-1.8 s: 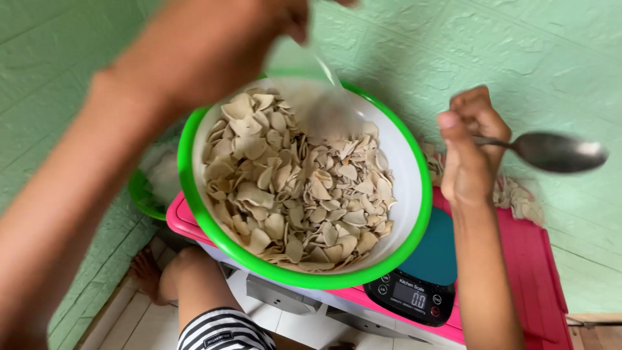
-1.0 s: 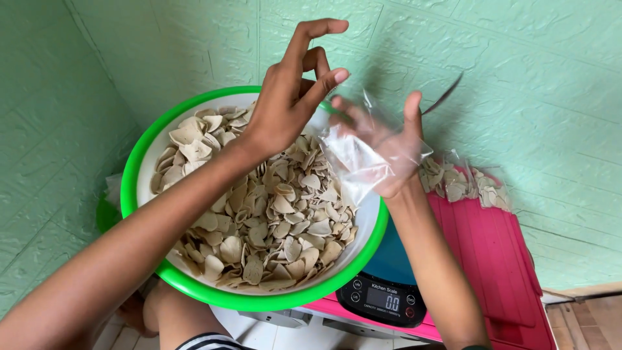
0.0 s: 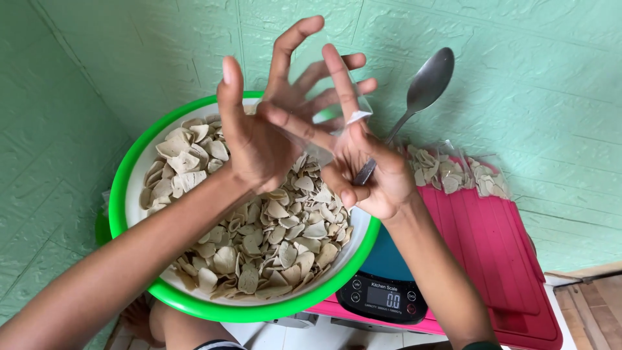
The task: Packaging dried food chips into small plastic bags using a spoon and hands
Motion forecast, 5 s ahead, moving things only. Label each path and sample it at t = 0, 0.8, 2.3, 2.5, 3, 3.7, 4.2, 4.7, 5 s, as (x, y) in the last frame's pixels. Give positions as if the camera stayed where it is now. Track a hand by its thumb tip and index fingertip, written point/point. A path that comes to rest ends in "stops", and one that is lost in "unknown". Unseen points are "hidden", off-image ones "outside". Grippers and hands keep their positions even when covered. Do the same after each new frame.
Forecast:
metal spoon: (411, 110) (339, 172) (282, 206) (281, 211) (281, 213) (343, 132) (327, 90) (361, 59) (391, 50)
small clear plastic bag: (316, 102) (245, 56) (257, 80) (259, 80) (259, 89) (308, 134) (305, 112) (272, 76) (318, 100)
left hand: (234, 70)/(328, 25) (149, 22)/(208, 12) (205, 45)/(234, 58) (208, 48)/(236, 59) (213, 54)/(243, 66) (279, 92)/(307, 102) (270, 84)/(303, 93) (237, 74)/(265, 70) (301, 94)/(309, 80)
right hand: (358, 130)/(330, 63) (358, 171)/(346, 171) (300, 194)/(282, 207) (292, 204)/(276, 215) (293, 209)/(274, 216) (365, 135)/(346, 128) (356, 100)/(352, 91) (331, 118)/(349, 110) (339, 102)/(367, 102)

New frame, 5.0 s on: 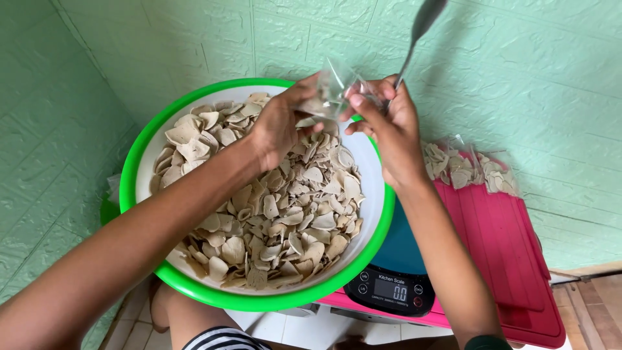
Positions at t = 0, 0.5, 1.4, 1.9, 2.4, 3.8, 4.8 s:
metal spoon: (413, 44) (373, 99) (320, 155) (319, 190) (320, 196) (355, 172) (375, 72)
small clear plastic bag: (332, 93) (278, 45) (312, 87) (311, 92) (316, 103) (306, 119) (315, 105)
left hand: (315, 87)/(323, 72) (268, 56)/(269, 39) (287, 79)/(281, 78) (289, 80)/(289, 79) (294, 81)/(293, 82) (282, 88)/(288, 91) (292, 92)/(304, 95)
right hand: (355, 96)/(384, 97) (406, 110)/(396, 125) (350, 149)/(336, 146) (329, 175)/(327, 183) (332, 183)/(325, 193) (375, 163)/(357, 169) (400, 86)/(400, 76)

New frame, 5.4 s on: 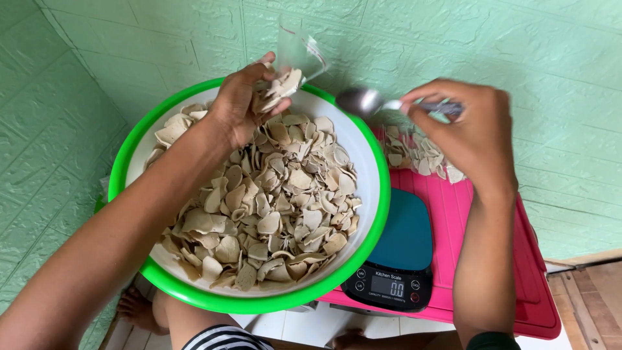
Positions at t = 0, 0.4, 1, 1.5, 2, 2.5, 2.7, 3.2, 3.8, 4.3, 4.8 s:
metal spoon: (383, 104) (326, 159) (317, 197) (303, 199) (297, 201) (390, 145) (391, 135) (357, 87) (410, 36) (432, 36) (399, 44)
small clear plastic bag: (290, 73) (300, 69) (301, 64) (293, 69) (297, 87) (302, 116) (304, 123) (314, 102) (337, 81) (337, 92) (337, 100)
left hand: (273, 76)/(275, 57) (285, 75)/(274, 52) (291, 72)/(285, 58) (285, 75)/(281, 56) (286, 94)/(289, 69) (300, 97)/(301, 102) (306, 97)/(306, 104) (281, 84)/(301, 93) (320, 96)/(323, 74) (340, 112)/(339, 102) (353, 129)/(343, 105)
right hand: (404, 108)/(398, 101) (345, 152)/(333, 152) (328, 184)/(323, 187) (309, 193)/(305, 194) (308, 194)/(297, 197) (405, 148)/(400, 148) (408, 139)/(405, 138) (378, 97)/(377, 75) (357, 88)/(389, 88) (368, 85)/(405, 88) (358, 103)/(395, 93)

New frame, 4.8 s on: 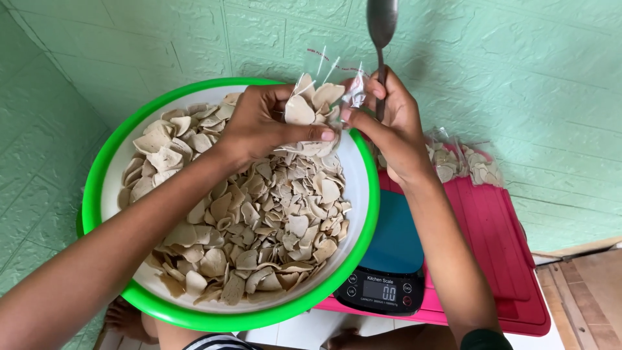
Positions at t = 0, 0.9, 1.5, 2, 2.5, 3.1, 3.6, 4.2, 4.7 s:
metal spoon: (380, 49) (518, 49) (428, 170) (450, 177) (443, 195) (459, 176) (475, 48) (370, 77) (316, 152)
small clear plastic bag: (319, 107) (424, 114) (393, 220) (391, 227) (391, 227) (398, 222) (345, 142) (275, 68) (261, 59)
left hand: (335, 138)/(324, 113) (324, 123)/(337, 88) (325, 131)/(332, 133) (320, 129)/(332, 134) (322, 131)/(336, 138) (326, 132)/(331, 147) (325, 101)/(355, 155) (253, 58)/(268, 59) (235, 42)/(253, 57)
right hand: (340, 110)/(377, 100) (448, 107)/(491, 113) (412, 210)/(413, 190) (432, 205)/(437, 187) (427, 207)/(436, 217) (418, 208)/(446, 213) (390, 108)/(434, 120) (389, 104)/(387, 115) (340, 155)/(323, 148)

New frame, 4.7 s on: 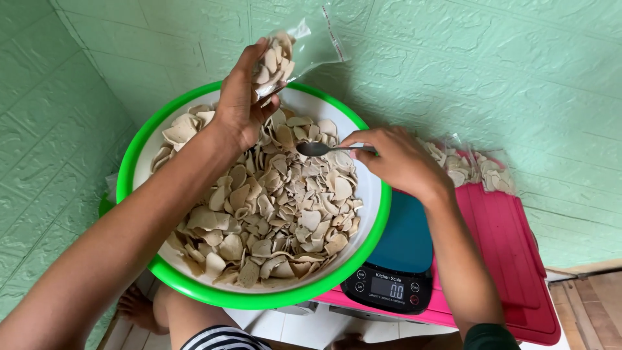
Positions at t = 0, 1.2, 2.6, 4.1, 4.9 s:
metal spoon: (332, 149) (379, 109) (321, 162) (309, 196) (309, 201)
small clear plastic bag: (287, 58) (298, 98) (278, 79) (282, 84) (283, 84)
left hand: (264, 42)/(278, 56) (275, 72)/(279, 94) (249, 68)/(255, 84) (252, 69)/(264, 88) (252, 67)/(264, 87)
right hand: (356, 152)/(339, 145) (409, 129)/(390, 106) (335, 165)/(316, 162) (324, 188)/(310, 193) (331, 194)/(314, 195)

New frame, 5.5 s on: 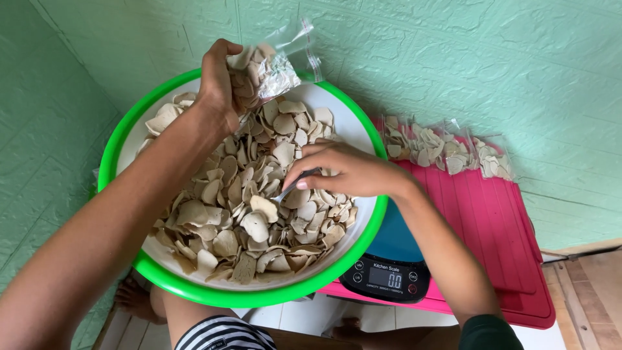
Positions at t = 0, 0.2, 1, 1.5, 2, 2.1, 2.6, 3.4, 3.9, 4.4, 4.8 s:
metal spoon: (285, 193) (301, 182) (357, 69) (397, 47) (423, 56) (487, 42) (613, 38) (487, 34) (533, 122) (569, 196) (485, 200)
small clear plastic bag: (272, 68) (281, 80) (300, 100) (312, 87) (326, 91) (326, 91) (321, 79) (345, 84) (399, 131) (452, 196) (414, 224)
left hand: (239, 50)/(255, 64) (250, 59)/(258, 74) (269, 77)/(289, 95) (290, 78)/(282, 84) (312, 90)/(321, 85) (308, 91)/(310, 85) (305, 77)/(296, 67) (335, 104)/(337, 74) (387, 157)/(392, 114) (371, 148)/(379, 102) (362, 142)/(383, 106)
right hand: (297, 188)/(285, 191) (321, 175)/(303, 175) (385, 76)/(380, 59) (358, 82)/(384, 91) (371, 72)/(381, 75) (406, 57)/(440, 87) (572, 21)/(540, 33) (383, 82)/(428, 86) (424, 150)/(465, 158) (485, 200)/(500, 214) (435, 218)/(446, 216)

